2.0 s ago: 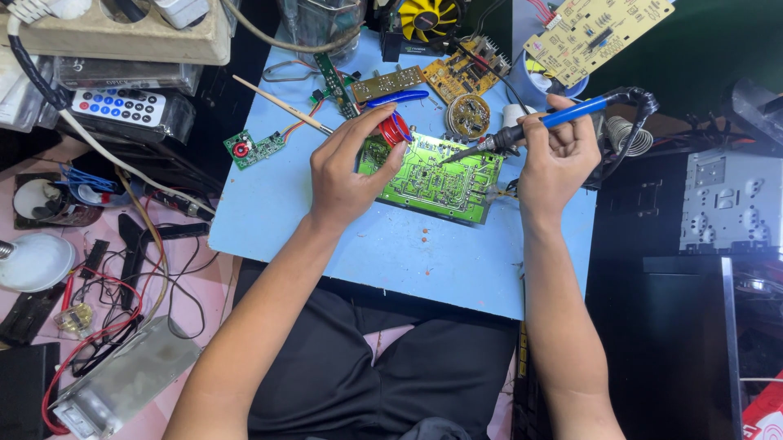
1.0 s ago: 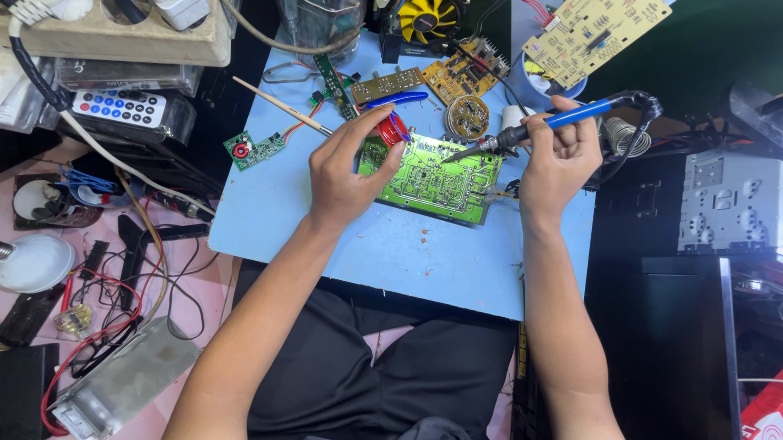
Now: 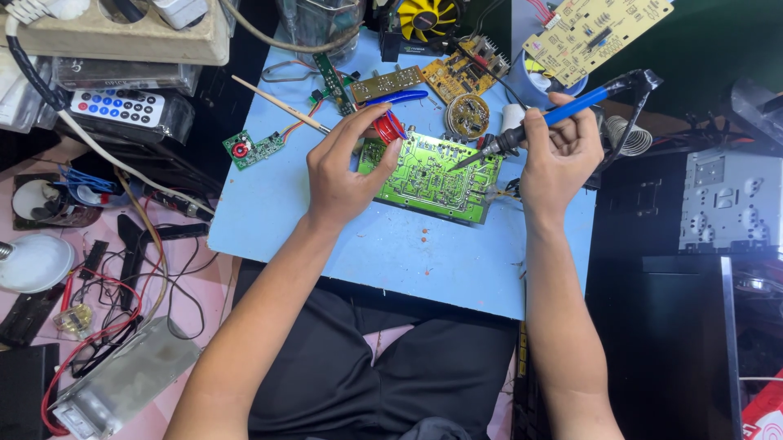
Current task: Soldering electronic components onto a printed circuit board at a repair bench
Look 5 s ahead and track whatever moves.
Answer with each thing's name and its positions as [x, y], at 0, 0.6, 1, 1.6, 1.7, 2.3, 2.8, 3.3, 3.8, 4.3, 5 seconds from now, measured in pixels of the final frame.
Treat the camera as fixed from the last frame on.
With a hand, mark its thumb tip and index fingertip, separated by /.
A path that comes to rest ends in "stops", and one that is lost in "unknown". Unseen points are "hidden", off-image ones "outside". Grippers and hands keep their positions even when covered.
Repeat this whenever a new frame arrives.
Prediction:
red solder wire spool: [389, 127] [389, 127] [399, 136] [414, 144] [415, 144] [416, 144] [417, 144] [419, 147] [420, 148] [423, 150] [427, 153]
left hand: [399, 142]/[386, 109] [399, 141]/[386, 110] [407, 151]/[394, 117] [423, 160]/[414, 129] [424, 159]/[415, 128] [424, 159]/[415, 128] [425, 159]/[420, 128] [428, 162]/[420, 130] [428, 162]/[421, 131] [431, 164]/[426, 133] [436, 164]/[431, 136]

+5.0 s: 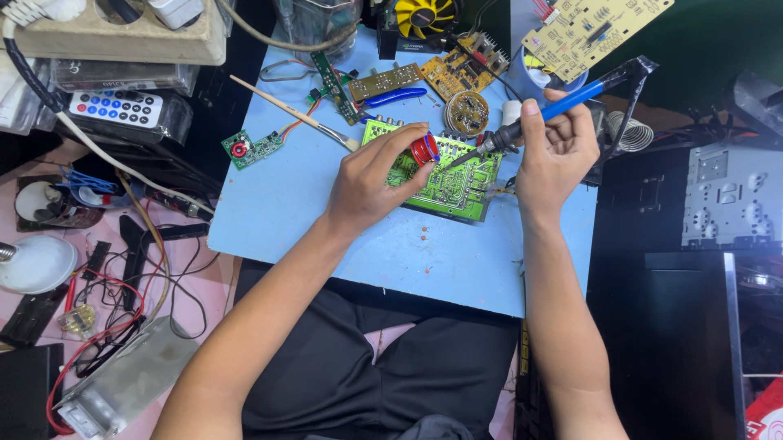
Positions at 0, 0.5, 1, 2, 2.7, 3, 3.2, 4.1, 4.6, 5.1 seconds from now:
blue-handled soldering iron: [540, 116] [541, 115] [536, 116] [543, 116] [542, 115] [537, 115] [529, 118] [525, 121] [510, 127] [508, 128]
red solder wire spool: [425, 150] [425, 151] [420, 147] [421, 147] [405, 138] [397, 136] [401, 143] [391, 138] [402, 159] [404, 159]
left hand: [434, 162]/[428, 133] [433, 163]/[431, 133] [429, 157]/[423, 129] [430, 158]/[423, 130] [413, 152]/[404, 120] [407, 151]/[398, 120] [409, 155]/[404, 127] [405, 148]/[394, 122] [416, 167]/[408, 145] [415, 168]/[406, 145]
right hand: [530, 103]/[547, 94] [532, 102]/[547, 93] [526, 105]/[540, 94] [534, 102]/[548, 90] [535, 102]/[550, 91] [526, 104]/[541, 93] [518, 107]/[535, 94] [513, 106]/[531, 101] [498, 114]/[517, 111] [495, 115]/[515, 113]

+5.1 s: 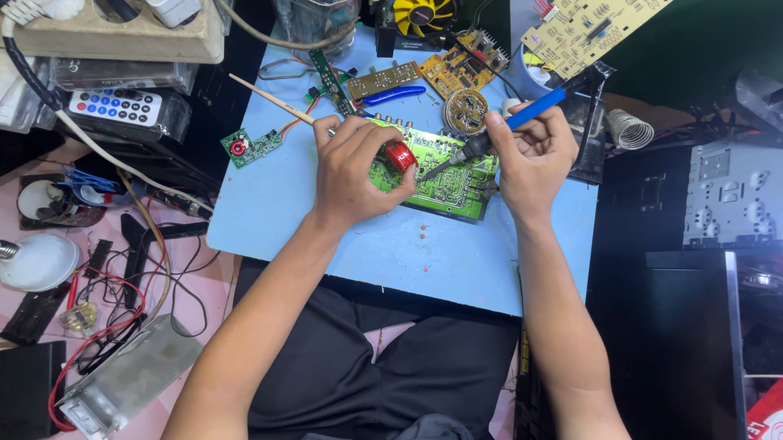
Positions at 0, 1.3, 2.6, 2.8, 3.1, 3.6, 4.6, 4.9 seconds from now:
red solder wire spool: [400, 156] [401, 154] [401, 154] [401, 154] [401, 155] [396, 149] [392, 143] [393, 143]
left hand: [411, 166]/[402, 143] [413, 165]/[404, 142] [412, 163]/[403, 140] [412, 163]/[403, 140] [413, 163]/[404, 139] [410, 160]/[400, 136] [405, 153]/[393, 127] [405, 152]/[393, 128]

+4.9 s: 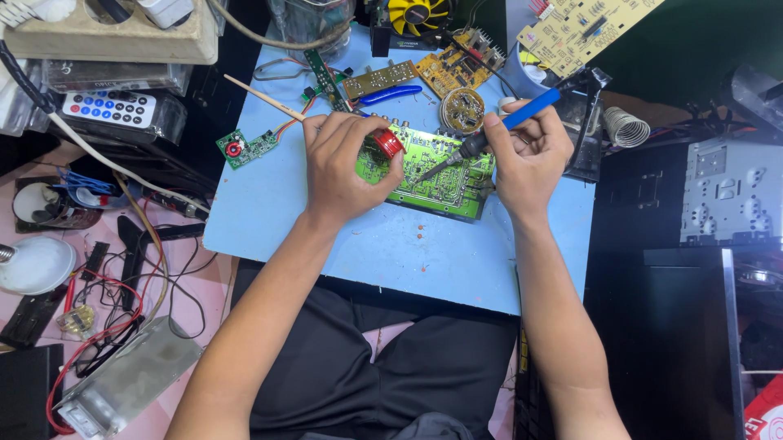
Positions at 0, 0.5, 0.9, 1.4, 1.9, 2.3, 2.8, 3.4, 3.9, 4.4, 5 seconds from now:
right hand: [491, 114]/[508, 108] [494, 115]/[507, 100] [499, 112]/[512, 96] [501, 109]/[514, 97] [499, 105]/[514, 106] [501, 104]/[512, 105] stops

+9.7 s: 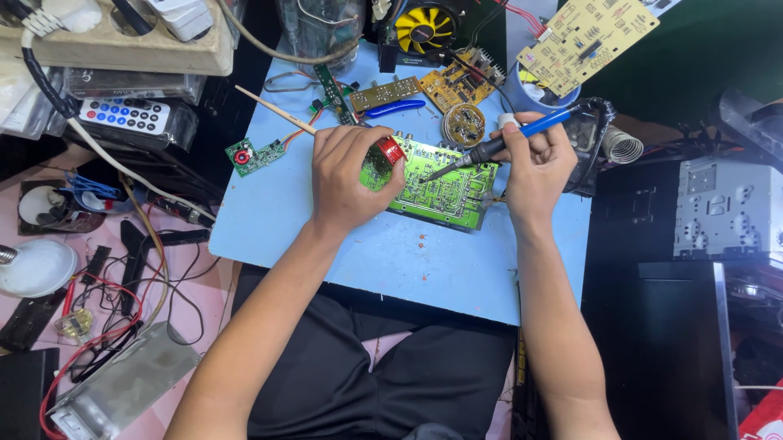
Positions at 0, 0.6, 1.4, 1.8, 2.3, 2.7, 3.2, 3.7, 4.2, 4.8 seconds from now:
blue-handled soldering iron: [514, 136] [520, 135] [529, 134] [530, 134] [531, 134] [533, 136] [540, 135] [546, 136] stops
red solder wire spool: [390, 150] [391, 150] [414, 154] [416, 156] [416, 160] [416, 160] [411, 173] [423, 167] [423, 155] [425, 164]
left hand: [402, 158]/[393, 134] [403, 156]/[397, 132] [423, 182]/[432, 167] [420, 176]/[431, 166] [422, 172]/[429, 170] [418, 166]/[428, 168] [412, 169]/[425, 168] [413, 172]/[432, 162] [418, 167]/[439, 148] [409, 172]/[436, 158]
right hand: [507, 123]/[515, 116] [515, 123]/[522, 116] [525, 121]/[532, 110] [525, 121]/[534, 111] [526, 120]/[535, 111] [528, 121]/[537, 111] [536, 121]/[545, 111] [541, 123]/[552, 112] stops

